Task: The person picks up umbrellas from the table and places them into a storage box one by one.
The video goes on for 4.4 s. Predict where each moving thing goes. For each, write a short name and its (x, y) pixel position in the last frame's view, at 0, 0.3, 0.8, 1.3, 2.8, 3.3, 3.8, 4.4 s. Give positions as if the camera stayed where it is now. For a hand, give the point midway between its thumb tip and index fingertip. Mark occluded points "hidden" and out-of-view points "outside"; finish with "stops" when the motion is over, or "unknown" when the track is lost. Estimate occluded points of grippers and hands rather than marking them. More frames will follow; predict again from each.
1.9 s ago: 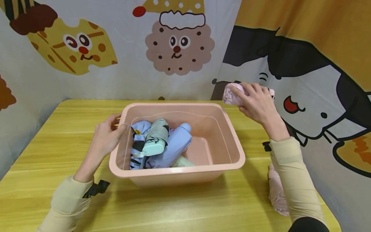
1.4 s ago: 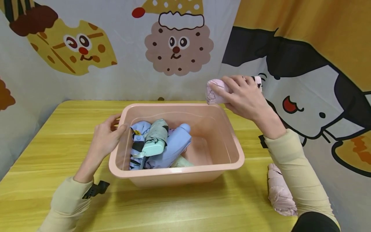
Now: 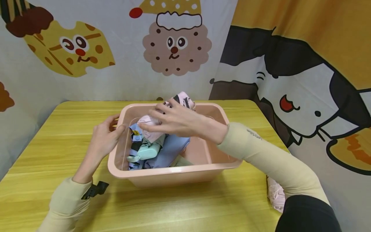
pink folded umbrella with black pattern: (166, 117) (160, 125) (161, 129) stops
plain pink folded umbrella: (277, 191) (277, 191) (277, 191) (277, 191) (277, 191) (277, 191) (275, 187) (259, 167)
right hand: (149, 124) (144, 131) (150, 137) (156, 134) (267, 140) (273, 165) (269, 169) (249, 157)

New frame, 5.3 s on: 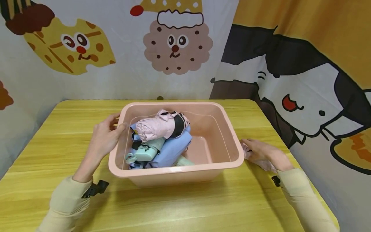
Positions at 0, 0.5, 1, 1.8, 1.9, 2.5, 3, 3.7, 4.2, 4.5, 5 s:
plain pink folded umbrella: (259, 157) (256, 143) (253, 127) (252, 107) (251, 104) (239, 95) (209, 98) (167, 120) (159, 139) (160, 140) (162, 146)
right hand: (244, 152) (239, 141) (240, 126) (239, 106) (238, 104) (224, 98) (193, 103) (148, 136) (136, 161) (138, 153) (146, 157)

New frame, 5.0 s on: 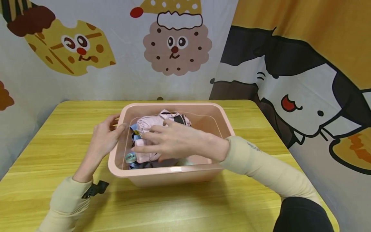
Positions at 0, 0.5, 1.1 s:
plain pink folded umbrella: (162, 146) (194, 159) (194, 159)
left hand: (123, 117) (123, 117) (107, 112)
right hand: (146, 157) (200, 109) (231, 106)

